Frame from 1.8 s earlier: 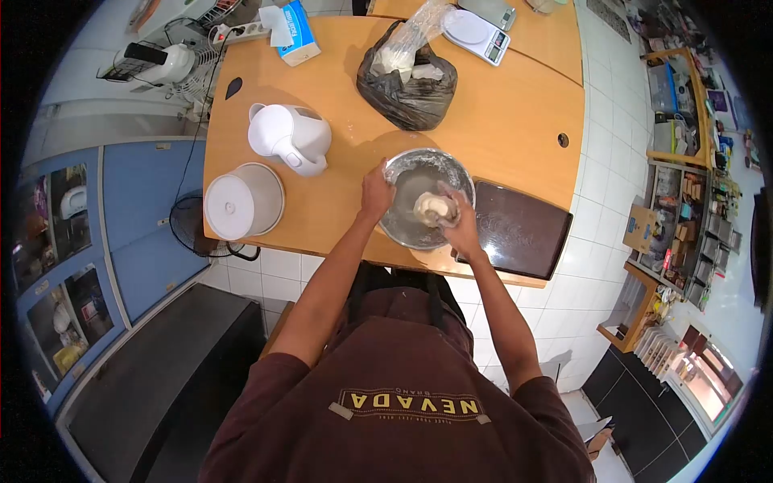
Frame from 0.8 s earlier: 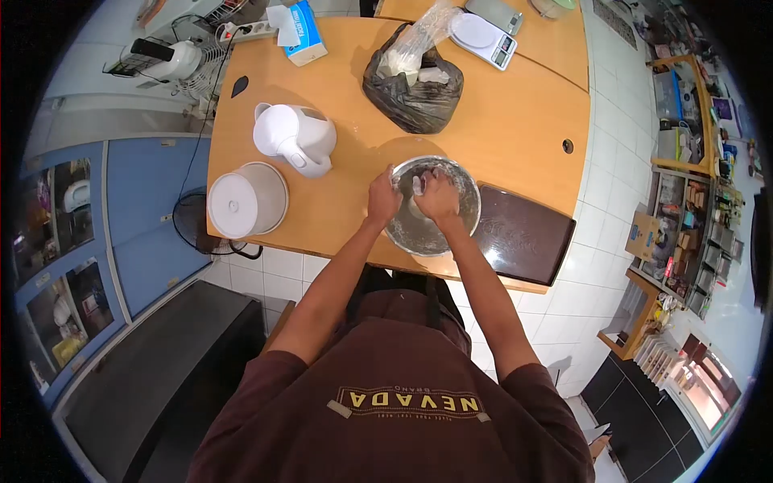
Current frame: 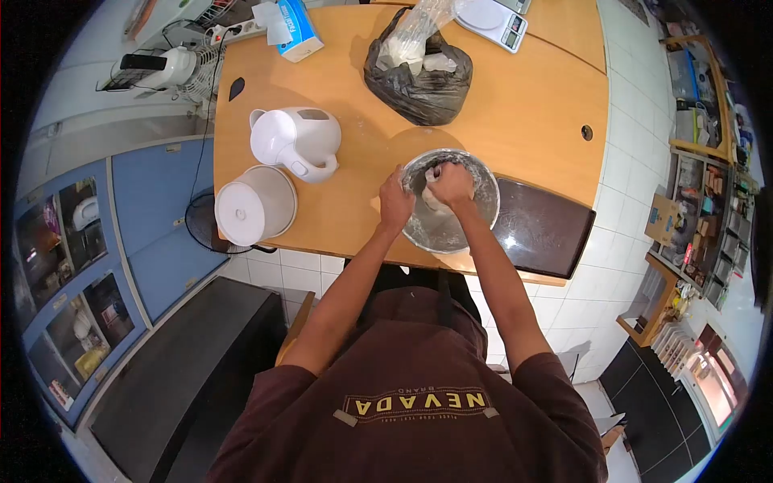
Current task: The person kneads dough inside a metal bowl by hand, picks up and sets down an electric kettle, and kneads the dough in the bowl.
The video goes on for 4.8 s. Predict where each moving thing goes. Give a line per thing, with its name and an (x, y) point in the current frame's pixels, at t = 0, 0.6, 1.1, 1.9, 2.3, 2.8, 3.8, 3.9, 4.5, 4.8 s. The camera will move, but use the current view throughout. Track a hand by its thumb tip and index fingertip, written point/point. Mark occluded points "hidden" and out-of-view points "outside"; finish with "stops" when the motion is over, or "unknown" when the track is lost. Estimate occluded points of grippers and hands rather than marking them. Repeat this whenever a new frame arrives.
ball of pale dough: (441, 197) (443, 198) (436, 206) (455, 218) (452, 210) (438, 216) (449, 215) (449, 214) (445, 210) (437, 213)
right hand: (430, 173)/(438, 177) (421, 176)/(427, 176) (435, 193)/(437, 181) (430, 209)/(436, 193) (440, 184)/(447, 182) (440, 200)/(443, 189) (428, 196)/(434, 181) (432, 188)/(440, 177) (435, 189)/(443, 178) (429, 186)/(437, 186)

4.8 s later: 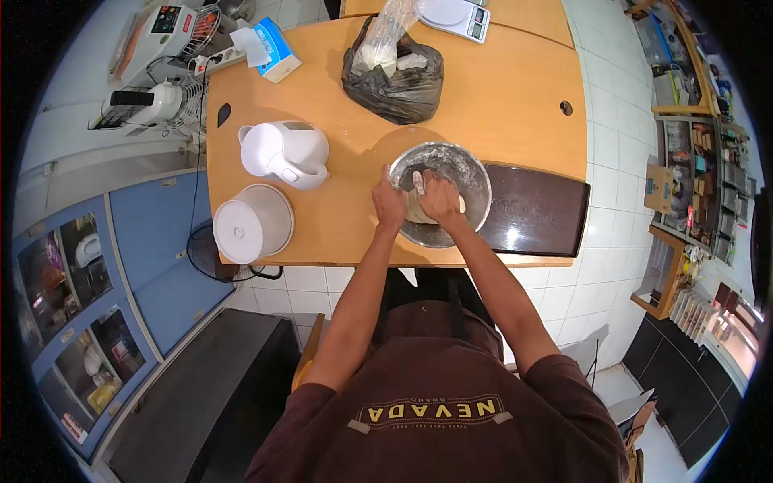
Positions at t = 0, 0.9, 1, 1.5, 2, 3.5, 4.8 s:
ball of pale dough: (431, 206) (435, 206) (434, 203) (430, 194) (433, 199) (415, 194) (398, 190)
metal mixing bowl: (437, 194) (435, 189) (435, 190) (436, 188) (432, 190) (410, 188) (409, 187)
left hand: (398, 190)/(385, 166) (395, 182)/(382, 158) (395, 181)/(383, 156) (393, 180)/(384, 154) (391, 177)/(389, 151) (373, 180)/(365, 155) (373, 175)/(370, 148)
right hand: (419, 181)/(427, 181) (415, 183)/(421, 168) (416, 176)/(423, 163) (425, 162)/(432, 160) (410, 213)/(400, 178) (401, 213)/(397, 189) (393, 201)/(398, 169)

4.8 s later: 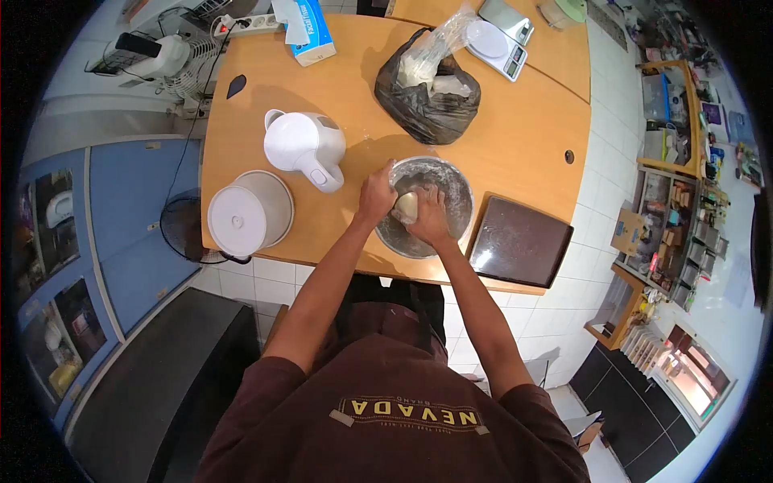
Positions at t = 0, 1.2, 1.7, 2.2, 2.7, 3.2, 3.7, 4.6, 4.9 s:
ball of pale dough: (411, 206) (406, 219) (406, 201) (409, 207) (417, 216) (416, 212) (416, 201) (426, 230) (424, 223)
right hand: (402, 216)/(414, 187) (408, 198)/(417, 196) (412, 185)/(419, 179) (404, 196)/(414, 186) (413, 204)/(423, 202) (411, 197)/(422, 185) (425, 182)/(432, 176) (425, 212)/(439, 202) (416, 201)/(423, 193)

